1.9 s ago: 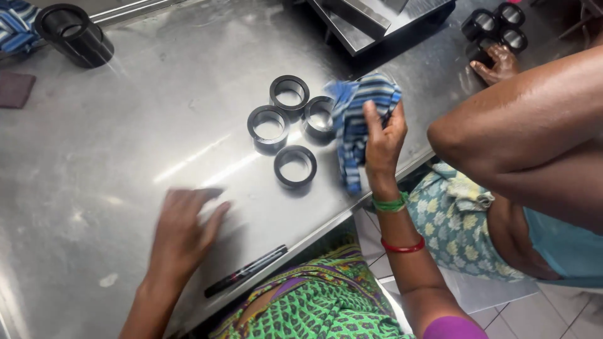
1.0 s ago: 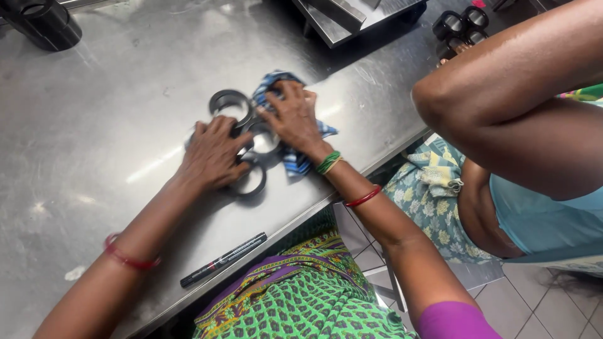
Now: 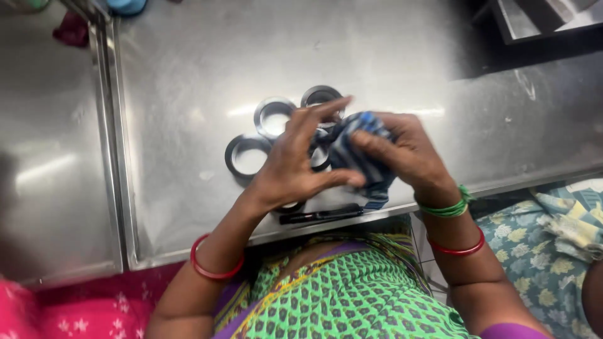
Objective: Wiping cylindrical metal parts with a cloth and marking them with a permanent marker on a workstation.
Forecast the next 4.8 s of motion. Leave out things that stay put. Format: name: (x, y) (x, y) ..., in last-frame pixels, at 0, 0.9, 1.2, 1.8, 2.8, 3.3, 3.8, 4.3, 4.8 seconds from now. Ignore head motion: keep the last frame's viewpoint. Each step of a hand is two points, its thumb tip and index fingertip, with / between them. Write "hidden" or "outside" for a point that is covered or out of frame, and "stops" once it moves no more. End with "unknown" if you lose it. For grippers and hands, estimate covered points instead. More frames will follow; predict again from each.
blue striped cloth: (363, 153) (384, 170) (475, 193) (283, 179) (335, 183) (326, 153) (407, 151) (311, 179) (395, 162)
black metal cylinder: (287, 202) (287, 202) (290, 184) hidden (334, 179) (269, 169) (161, 215) (165, 193) (155, 127)
left hand: (355, 180)/(338, 99) (295, 116)/(282, 111) (313, 210)/(299, 195) (285, 202)/(290, 182) (292, 144)/(309, 137) (283, 131)/(315, 123) (207, 149)/(270, 138) (213, 144)/(250, 135) (207, 112)/(181, 100)
right hand: (361, 135)/(348, 140) (444, 187)/(420, 174) (404, 188)/(406, 174) (282, 223)/(279, 198) (346, 149)/(329, 144) (321, 159)/(339, 161) (453, 122)/(437, 120) (300, 195)/(296, 183) (413, 133)/(408, 142)

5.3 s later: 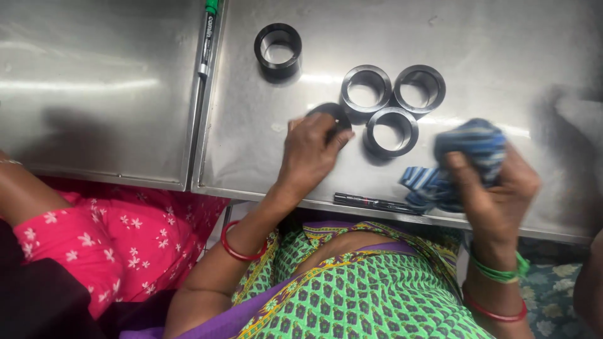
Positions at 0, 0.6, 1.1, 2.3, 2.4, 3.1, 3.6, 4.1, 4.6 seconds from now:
blue striped cloth: (460, 162) (395, 139) (379, 160) (485, 175) (474, 175) (373, 132) (389, 142) (389, 151) (488, 168)
black metal cylinder: (329, 123) (368, 166) (380, 164) (228, 74) stops
black metal cylinder: (366, 90) (366, 90) (366, 90) (350, 82) (326, 89) (366, 146) (385, 168) (362, 145) (266, 66)
left hand: (348, 138)/(336, 135) (354, 115)/(363, 129) (366, 103)/(376, 110) (345, 113)/(353, 98) (339, 115)/(340, 101) (338, 116)/(354, 114) (365, 108)/(378, 117) (345, 105)/(366, 106) (327, 91)/(313, 61)
right hand: (451, 152)/(455, 143) (399, 124)/(385, 134) (422, 119)/(376, 123) (494, 160)/(508, 161) (492, 155)/(503, 154) (399, 102)/(368, 114) (441, 114)/(382, 131) (370, 144)/(385, 138) (541, 123)/(519, 142)

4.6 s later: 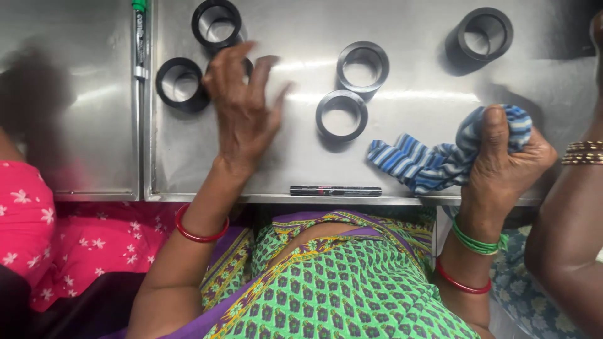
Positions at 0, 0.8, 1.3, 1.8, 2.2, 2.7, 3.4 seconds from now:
blue striped cloth: (452, 155) (367, 106) (352, 169) (372, 131) (458, 146) (434, 145) (375, 122)
black metal cylinder: (234, 75) (246, 69) stops
black metal cylinder: (341, 116) (347, 136) (348, 149) (338, 124) (290, 131) (258, 119) (258, 119)
black metal cylinder: (363, 68) (363, 68) (363, 68) (363, 68) (363, 68) (356, 84) (364, 138)
left hand: (298, 98)/(281, 70) (323, 108)/(348, 113) (332, 102)/(348, 115) (315, 100)/(344, 102) (313, 137)/(298, 111) (363, 116)/(366, 90) (344, 107)/(365, 118)
right hand: (492, 109)/(477, 129) (374, 92)/(360, 89) (370, 100)/(353, 127) (371, 117)/(365, 123) (519, 111)/(496, 129) (432, 124)/(437, 124) (398, 93)/(370, 107)

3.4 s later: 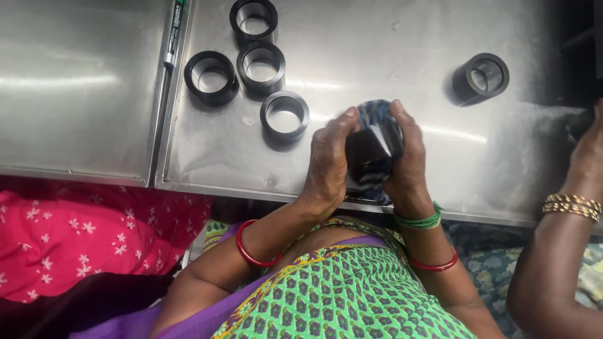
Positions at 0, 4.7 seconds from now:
black metal cylinder: (370, 151) (99, 287)
left hand: (349, 115)/(368, 128) (69, 231)/(69, 222)

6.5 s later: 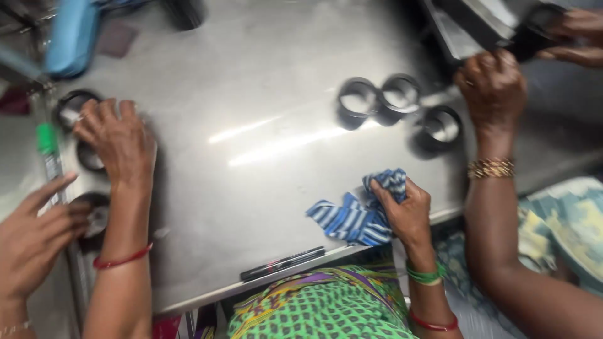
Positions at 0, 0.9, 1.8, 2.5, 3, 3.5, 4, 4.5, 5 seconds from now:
blue striped cloth: (363, 209) (396, 204) (277, 207) (351, 210) (269, 184) (311, 206) (306, 205) (367, 205) (361, 221)
black metal cylinder: (358, 100) (368, 109) (238, 225) (244, 215) (239, 247) (287, 234) (267, 204) (203, 217) (118, 167)
black metal cylinder: (439, 128) (423, 148) hidden (262, 261) (262, 261) (262, 261) (262, 261) (262, 261) (267, 235)
black metal cylinder: (399, 96) (416, 106) (258, 188) stops
left hand: (136, 121)/(132, 111) (400, 144)/(409, 115) (195, 225)/(193, 217) (266, 236)/(256, 227) (228, 218)/(250, 217) (225, 212)/(258, 209) (212, 197)/(242, 189) (228, 219)/(202, 195) (297, 252)/(288, 235)
right hand: (372, 186)/(376, 185) (423, 179)/(420, 188) (254, 241)/(248, 221) (395, 156)/(390, 146) (387, 137)/(384, 126) (378, 140)/(380, 131) (394, 139)/(391, 129) (378, 161)/(382, 150) (382, 186)/(376, 199)

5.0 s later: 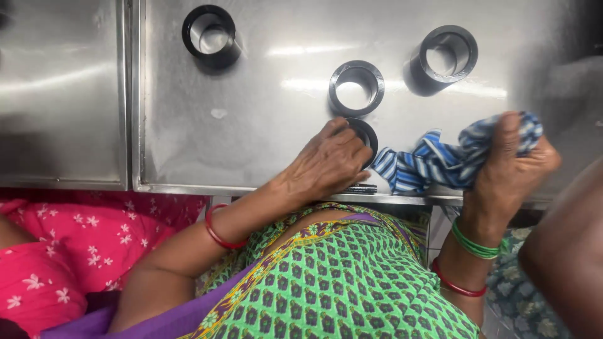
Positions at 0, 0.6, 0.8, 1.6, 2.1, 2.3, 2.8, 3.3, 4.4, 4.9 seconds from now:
blue striped cloth: (457, 158) (366, 117) (374, 128) (391, 151) (434, 147) (451, 149) (426, 144) (402, 144) (383, 123) (383, 136)
black metal cylinder: (356, 143) (340, 154) (344, 161) (375, 145) (344, 141) (290, 120) (204, 41) stops
black metal cylinder: (356, 89) (356, 89) (356, 89) (356, 89) (356, 89) (356, 89) (356, 89) (362, 119) (374, 151) (364, 130)
left hand: (364, 178)/(359, 158) (326, 120)/(353, 121) (325, 114)/(341, 112) (342, 103)/(371, 112) (321, 82)/(369, 110) (312, 100)/(316, 95) (348, 116)/(344, 83) (371, 102)/(369, 112) (344, 89)/(367, 104) (348, 91)/(375, 100)
right hand: (506, 121)/(483, 138) (350, 123)/(354, 113) (368, 121)/(353, 125) (460, 77)/(442, 61) (465, 76)/(456, 63) (482, 73)/(470, 64) (477, 81)/(458, 69) (459, 77)/(446, 64) (481, 82)/(457, 64) (460, 91)/(446, 72)

